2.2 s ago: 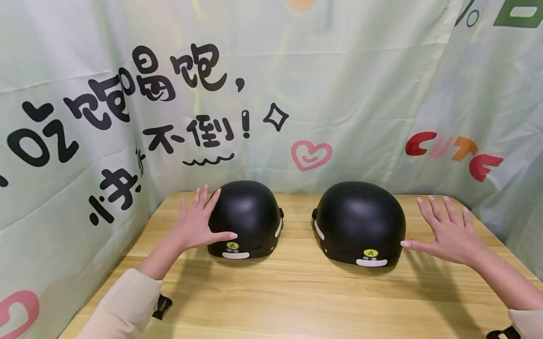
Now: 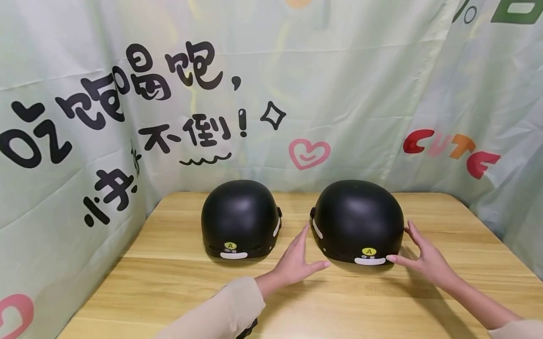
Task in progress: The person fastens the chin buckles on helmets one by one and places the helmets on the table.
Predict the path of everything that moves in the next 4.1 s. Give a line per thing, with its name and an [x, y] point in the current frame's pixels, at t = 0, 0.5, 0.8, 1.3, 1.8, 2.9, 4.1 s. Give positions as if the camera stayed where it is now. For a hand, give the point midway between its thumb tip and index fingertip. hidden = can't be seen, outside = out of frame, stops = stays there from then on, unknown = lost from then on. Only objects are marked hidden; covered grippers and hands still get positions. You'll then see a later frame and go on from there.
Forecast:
black helmet with grey straps and red buckle: [357, 221] [357, 221] [358, 222] [358, 222] [358, 221] [359, 212] [360, 190]
left hand: [324, 242] [329, 244] [331, 241] [333, 238] [332, 239] [330, 227] [335, 204]
right hand: [407, 238] [403, 245] [403, 247] [401, 246] [401, 246] [405, 233] [410, 200]

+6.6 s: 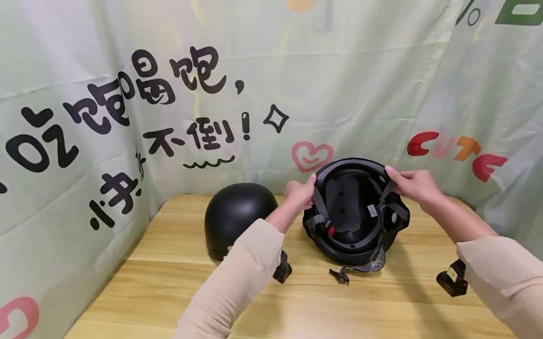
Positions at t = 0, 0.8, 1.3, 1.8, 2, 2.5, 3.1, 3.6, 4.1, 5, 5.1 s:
black helmet with grey straps and red buckle: [356, 211] [359, 227] [357, 229] [356, 231] [356, 231] [359, 231] [364, 220] [362, 218] [359, 215] [366, 212] [365, 212]
left hand: [315, 182] [317, 200] [320, 202] [317, 206] [317, 207] [318, 204] [322, 197] [320, 197] [312, 192] [350, 212] [353, 214]
right hand: [395, 174] [392, 191] [401, 211] [400, 215] [398, 214] [393, 216] [402, 207] [404, 205] [401, 201] [402, 186] [401, 186]

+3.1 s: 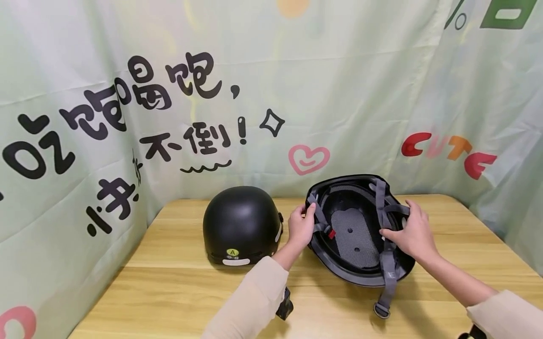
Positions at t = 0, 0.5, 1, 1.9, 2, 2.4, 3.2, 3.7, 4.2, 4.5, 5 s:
black helmet with grey straps and red buckle: [361, 230] [359, 228] [356, 225] [364, 222] [363, 222] [361, 223] [353, 225] [352, 226] [354, 227] [357, 224] [359, 218]
left hand: [318, 205] [316, 205] [308, 199] [347, 221] [350, 223] [354, 228] [346, 241] [344, 241] [349, 239] [348, 230] [342, 218]
right hand: [401, 217] [404, 215] [400, 211] [401, 195] [400, 195] [396, 195] [384, 194] [383, 194] [388, 195] [395, 196] [403, 199]

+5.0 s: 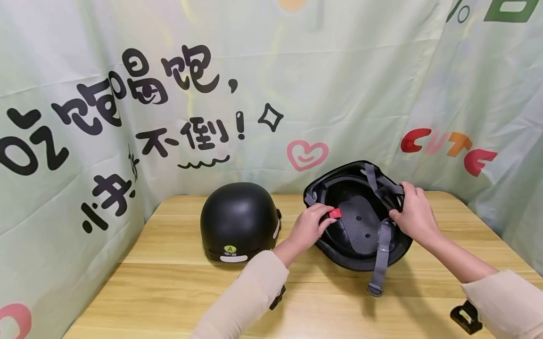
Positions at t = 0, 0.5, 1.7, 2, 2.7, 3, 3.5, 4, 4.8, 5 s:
black helmet with grey straps and red buckle: [358, 216] [355, 212] [344, 213] stops
left hand: [341, 216] [340, 209] [335, 204] stops
right hand: [403, 197] [400, 202] [387, 199] [368, 202] [348, 262] [350, 281] [350, 287] [352, 286] [346, 293] [342, 283]

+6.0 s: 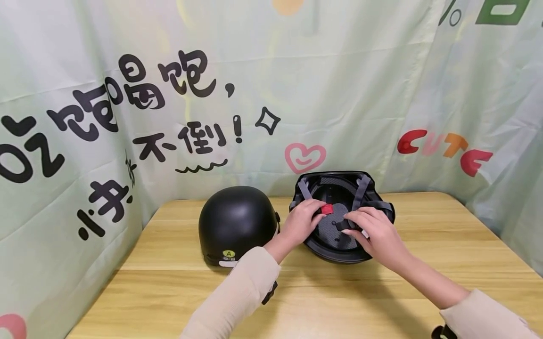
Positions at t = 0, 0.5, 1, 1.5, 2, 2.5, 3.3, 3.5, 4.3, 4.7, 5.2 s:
left hand: [332, 210] [333, 209] [333, 209] [332, 210] [333, 213] [331, 215] [326, 218] [326, 218] [328, 221] [328, 217] [336, 214]
right hand: [349, 227] [353, 212] [349, 210] [345, 211] [347, 215] [345, 215] [339, 216] [338, 217] [335, 221] [337, 218] [354, 211]

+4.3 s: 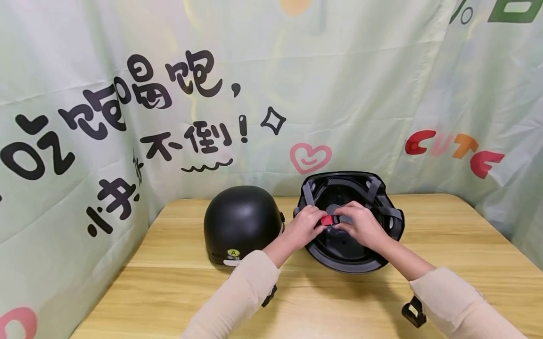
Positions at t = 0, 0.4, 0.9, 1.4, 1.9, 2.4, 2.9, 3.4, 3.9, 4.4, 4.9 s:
black helmet with grey straps and red buckle: [349, 221] [347, 220] [351, 218] [352, 217] [355, 215] [356, 218] [357, 225] [361, 228] [364, 227] [357, 223] [356, 216]
left hand: [333, 222] [333, 218] [341, 215] [327, 189] [308, 180] [313, 182] [320, 184] [323, 187] [331, 187] [323, 178] [322, 176]
right hand: [340, 222] [343, 219] [360, 212] [373, 198] [383, 177] [379, 177] [384, 178] [394, 183] [397, 186] [395, 182] [398, 179]

